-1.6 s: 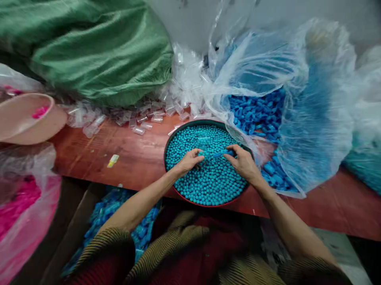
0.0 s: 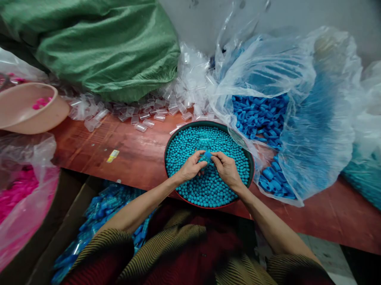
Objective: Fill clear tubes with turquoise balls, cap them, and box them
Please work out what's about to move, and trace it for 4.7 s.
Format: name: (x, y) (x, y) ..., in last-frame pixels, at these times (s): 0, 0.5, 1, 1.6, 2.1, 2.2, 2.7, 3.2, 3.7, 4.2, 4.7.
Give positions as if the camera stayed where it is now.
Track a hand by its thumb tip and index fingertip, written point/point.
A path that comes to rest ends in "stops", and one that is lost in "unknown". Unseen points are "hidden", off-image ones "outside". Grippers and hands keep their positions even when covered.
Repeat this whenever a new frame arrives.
clear plastic tube: (203, 160) (202, 159) (201, 161) (203, 161) (204, 161) (204, 162) (204, 164) (204, 166) (202, 172) (197, 171) hidden
blue balloon cap: (208, 157) (214, 153) (210, 160) (209, 156) (210, 156) (209, 158) (210, 163) (207, 162) (201, 166) (196, 164) hidden
left hand: (207, 163)/(207, 153) (206, 161)/(207, 151) (205, 160)/(205, 154) (208, 162)/(207, 152) (210, 163)/(208, 149) (209, 164)/(208, 151) (210, 167)/(209, 159) (207, 170)/(208, 156) (206, 170)/(206, 163) (205, 167)/(201, 163) unknown
right hand: (212, 157)/(207, 157) (218, 157)/(215, 151) (221, 165)/(210, 161) (218, 161)/(211, 156) (218, 162)/(212, 159) (216, 164)/(210, 162) (214, 165)/(213, 157) (200, 178)/(205, 159) (194, 181)/(199, 160) (189, 183)/(193, 159) (265, 179)/(273, 169)

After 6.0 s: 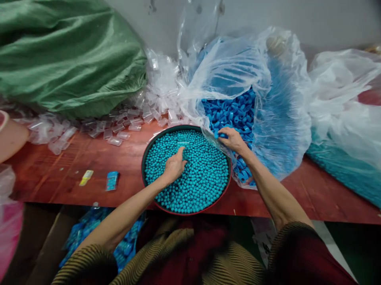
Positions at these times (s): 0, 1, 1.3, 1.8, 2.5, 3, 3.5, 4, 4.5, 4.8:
blue balloon cap: hidden (204, 143) (204, 143) (200, 146) (191, 156) (188, 157) (188, 157) (188, 158) (187, 159) (185, 163)
left hand: (185, 162)/(185, 151) (185, 163)/(187, 155) (185, 163)/(187, 156) (186, 162)/(188, 157) (188, 162)/(189, 162) (189, 161)/(189, 157) (189, 163)/(189, 152) (188, 163)/(189, 152) (188, 169)/(188, 152) (188, 169)/(188, 158)
right hand: (219, 139)/(215, 134) (220, 148)/(219, 150) (223, 145)/(223, 146) (201, 151)/(198, 149) (193, 156)/(190, 159) (191, 155)/(188, 153) (190, 157)/(186, 157) (191, 158)/(187, 156) (188, 160)/(186, 159) (188, 164)/(184, 164)

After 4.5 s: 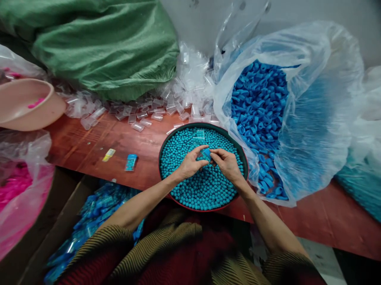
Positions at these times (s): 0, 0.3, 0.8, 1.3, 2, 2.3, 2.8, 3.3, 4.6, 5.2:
clear plastic tube: (202, 158) (200, 160) (201, 161) (200, 163) (201, 166) (194, 163) (167, 152) (134, 139) stops
blue balloon cap: (206, 154) (203, 157) (205, 159) (205, 160) (201, 160) (194, 157) (164, 147) (129, 136) stops
clear plastic tube: hidden hidden hidden hidden hidden hidden hidden hidden (193, 149) (194, 157)
blue balloon cap: hidden hidden hidden hidden hidden hidden hidden hidden (219, 149) (201, 154)
left hand: (206, 163)/(208, 147) (207, 163)/(207, 153) (206, 165)/(206, 157) (206, 171)/(206, 157) (208, 166)/(206, 159) (202, 162)/(201, 157) (143, 148)/(137, 139) (195, 150)/(194, 144) (197, 153)/(194, 148) (200, 160)/(198, 156)
right hand: (209, 155)/(205, 154) (207, 159)/(203, 158) (209, 160)/(213, 148) (206, 163)/(207, 156) (193, 175)/(200, 153) (188, 173)/(194, 152) (248, 133)/(246, 129) (242, 137)/(241, 136) (222, 150)/(220, 145) (207, 158)/(202, 152)

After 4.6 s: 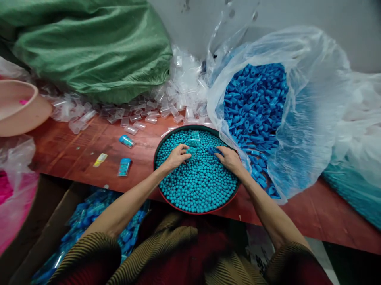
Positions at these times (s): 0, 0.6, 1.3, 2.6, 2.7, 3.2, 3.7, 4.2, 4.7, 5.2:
clear plastic tube: (189, 151) (190, 159) (193, 161) (191, 165) (194, 166) (195, 170) (182, 163) (137, 155) stops
blue balloon cap: (214, 150) (197, 156) (197, 158) (196, 164) (199, 164) (195, 164) (185, 161) (139, 149) stops
blue balloon cap: hidden hidden (210, 153) (210, 153) (210, 153) (210, 153) (210, 153) (211, 151) (203, 145) (202, 148)
left hand: (192, 155)/(189, 151) (195, 163)/(194, 159) (199, 164)/(199, 153) (196, 168)/(196, 159) (197, 171)/(197, 160) (197, 168)/(198, 161) (183, 164)/(184, 157) (179, 147)/(179, 139) (198, 148)/(197, 148) (201, 153)/(199, 153)
right hand: (217, 152)/(215, 147) (203, 160)/(197, 154) (205, 163)/(197, 159) (204, 159)/(202, 150) (202, 160)/(200, 151) (187, 180)/(193, 158) (187, 174)/(190, 155) (211, 152)/(215, 151) (205, 147)/(204, 144) (206, 149)/(205, 145)

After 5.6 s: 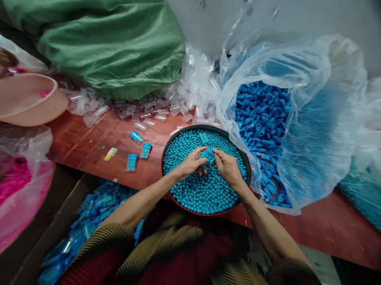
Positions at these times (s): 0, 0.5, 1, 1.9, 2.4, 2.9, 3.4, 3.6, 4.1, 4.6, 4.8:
clear plastic tube: (204, 157) (204, 159) (203, 158) (214, 162) (227, 167) (198, 160) (123, 149) stops
blue balloon cap: (209, 154) (208, 155) (206, 156) (215, 164) (224, 159) (202, 158) (125, 143) stops
clear plastic tube: (204, 138) (204, 138) (204, 138) (204, 138) (204, 138) (204, 138) (204, 138) (205, 138) (208, 140) (212, 137) (213, 138)
blue balloon cap: (240, 173) (240, 173) (240, 173) (240, 173) (240, 173) (240, 173) (235, 164) (228, 153) (212, 148) (223, 151) (222, 150)
left hand: (210, 159)/(209, 148) (209, 162)/(209, 149) (207, 162)/(209, 152) (206, 171)/(207, 160) (212, 163)/(209, 154) (193, 163)/(193, 155) (180, 140)/(176, 136) (207, 135)/(197, 135) (212, 140)/(207, 136) (218, 138)/(215, 138) (219, 138)/(218, 139)
right hand: (215, 155)/(208, 151) (213, 159)/(209, 156) (211, 160)/(206, 158) (210, 163)/(209, 157) (194, 175)/(204, 154) (197, 176)/(200, 157) (230, 161)/(233, 159) (226, 152)/(225, 148) (210, 154)/(213, 152) (219, 152)/(217, 149) (233, 142)/(228, 138)

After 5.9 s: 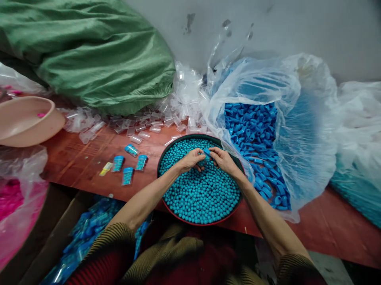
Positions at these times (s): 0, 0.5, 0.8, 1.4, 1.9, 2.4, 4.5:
clear plastic tube: (202, 157) (201, 161) (200, 165) (202, 165) (203, 171) (135, 165) hidden
blue balloon cap: (207, 153) (205, 158) (203, 164) (204, 161) (204, 166) (140, 161) hidden
left hand: (209, 156)/(206, 156) (206, 163)/(208, 153) (206, 166)/(207, 159) (205, 167)/(206, 153) (207, 168)/(206, 164) (141, 161)/(135, 152) outside
right hand: (208, 153)/(205, 152) (209, 162)/(203, 161) (211, 169)/(205, 166) (200, 175)/(203, 155) (194, 180)/(203, 159) (214, 181)/(211, 172) (351, 222)/(334, 215)

